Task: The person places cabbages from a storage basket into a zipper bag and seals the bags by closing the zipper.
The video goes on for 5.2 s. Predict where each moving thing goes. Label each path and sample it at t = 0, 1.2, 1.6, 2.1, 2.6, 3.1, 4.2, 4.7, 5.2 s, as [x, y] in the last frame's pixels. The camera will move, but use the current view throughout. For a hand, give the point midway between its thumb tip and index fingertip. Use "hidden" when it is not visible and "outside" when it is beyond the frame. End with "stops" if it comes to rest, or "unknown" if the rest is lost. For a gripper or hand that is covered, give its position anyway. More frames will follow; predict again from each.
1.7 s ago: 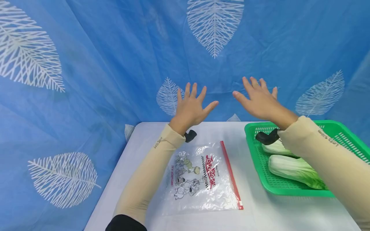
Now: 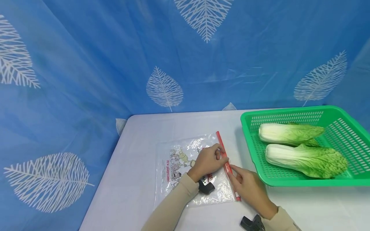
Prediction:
clear zipper bag with red seal: [195, 169] [194, 178] [196, 178] [197, 179] [195, 182] [195, 177] [193, 176] [190, 174] [190, 174]
left hand: [228, 156] [217, 158] [206, 154] [196, 156] [189, 163] [200, 155] stops
right hand: [231, 170] [230, 168] [230, 168] [230, 168] [229, 168] [228, 166] [285, 141] [292, 146] [289, 154]

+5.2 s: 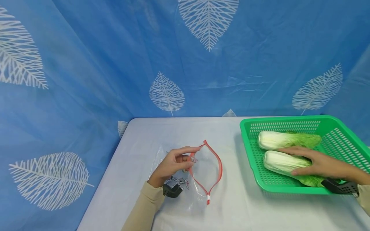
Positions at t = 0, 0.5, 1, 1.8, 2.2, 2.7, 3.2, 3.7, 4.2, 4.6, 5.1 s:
clear zipper bag with red seal: [190, 176] [189, 176] [188, 178] [188, 178] [188, 178] [186, 178] [180, 175] [178, 173] [180, 175] [177, 172] [178, 172]
napa cabbage: [299, 167] [300, 167] [297, 166] [281, 166] [259, 171] [227, 184] [219, 191] [216, 186] [218, 182] [219, 185] [220, 186]
right hand: [286, 160] [287, 158] [285, 157] [270, 152] [254, 155] [226, 169] [219, 173] [212, 172] [207, 173] [210, 173] [224, 189]

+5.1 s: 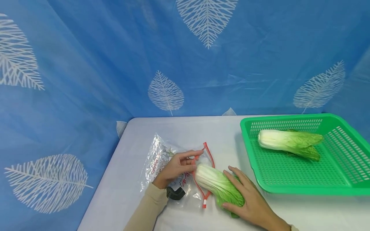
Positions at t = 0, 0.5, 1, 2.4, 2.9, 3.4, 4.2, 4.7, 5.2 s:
clear zipper bag with red seal: [178, 172] [179, 173] [181, 174] [171, 174] [171, 174] [174, 167] [199, 162] [211, 165] [210, 162]
napa cabbage: [221, 186] [223, 185] [222, 185] [199, 168] [199, 172] [198, 163] [205, 150] [217, 155] [218, 155]
left hand: [202, 161] [202, 161] [199, 161] [199, 155] [198, 155] [188, 148] [191, 129] [208, 132] [209, 129]
right hand: [225, 189] [229, 186] [231, 185] [204, 166] [203, 169] [233, 153] [235, 137] [232, 136] [236, 144]

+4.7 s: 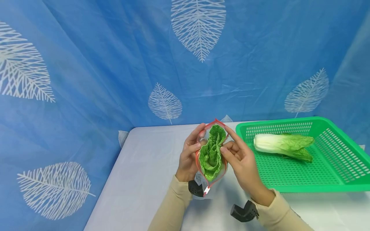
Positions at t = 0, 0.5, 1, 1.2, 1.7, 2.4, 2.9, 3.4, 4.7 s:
clear zipper bag with red seal: [207, 166] [206, 164] [192, 146] [193, 147] [214, 137] [205, 135] [180, 140] [181, 160] [187, 172]
napa cabbage: [212, 156] [213, 157] [211, 147] [211, 148] [216, 134] [202, 142] [177, 142] [180, 161] [186, 168]
left hand: [203, 135] [204, 133] [199, 123] [197, 123] [190, 116] [187, 107] [169, 108] [186, 139] [212, 168]
right hand: [225, 139] [230, 146] [233, 139] [233, 141] [234, 115] [228, 107] [209, 124] [205, 157] [219, 176]

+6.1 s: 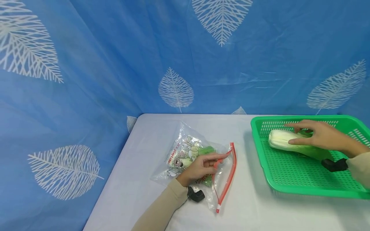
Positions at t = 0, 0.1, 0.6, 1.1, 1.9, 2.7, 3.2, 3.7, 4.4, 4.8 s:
napa cabbage: [302, 143] [303, 143] [302, 144] [302, 144] [318, 129] [252, 196] [244, 201] [243, 200] [240, 198] [239, 190]
left hand: [223, 164] [224, 164] [224, 165] [224, 165] [224, 166] [223, 165] [220, 158] [219, 157] [221, 160] [223, 162]
right hand: [289, 134] [289, 136] [289, 139] [288, 139] [307, 121] [251, 174] [245, 180] [236, 181] [223, 187] [221, 187]

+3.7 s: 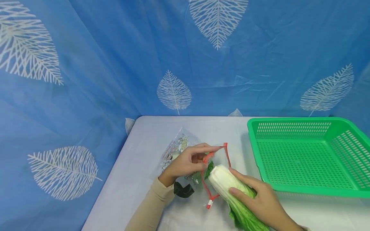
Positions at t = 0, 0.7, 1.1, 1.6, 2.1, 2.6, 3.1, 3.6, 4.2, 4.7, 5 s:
napa cabbage: [194, 166] [195, 167] [192, 166] [190, 164] [189, 165] [189, 164] [189, 167] [191, 159] [193, 161] [187, 161] [191, 157]
napa cabbage: [238, 197] [235, 194] [234, 187] [231, 188] [229, 186] [227, 189] [220, 188] [226, 177] [228, 188] [214, 185] [219, 178]
left hand: [215, 157] [217, 160] [220, 162] [217, 159] [216, 158] [212, 157] [216, 163] [209, 152] [210, 155] stops
right hand: [232, 179] [219, 185] [218, 186] [219, 178] [234, 187] [235, 189] [225, 184] [232, 175] [235, 185] [220, 177] [227, 173]

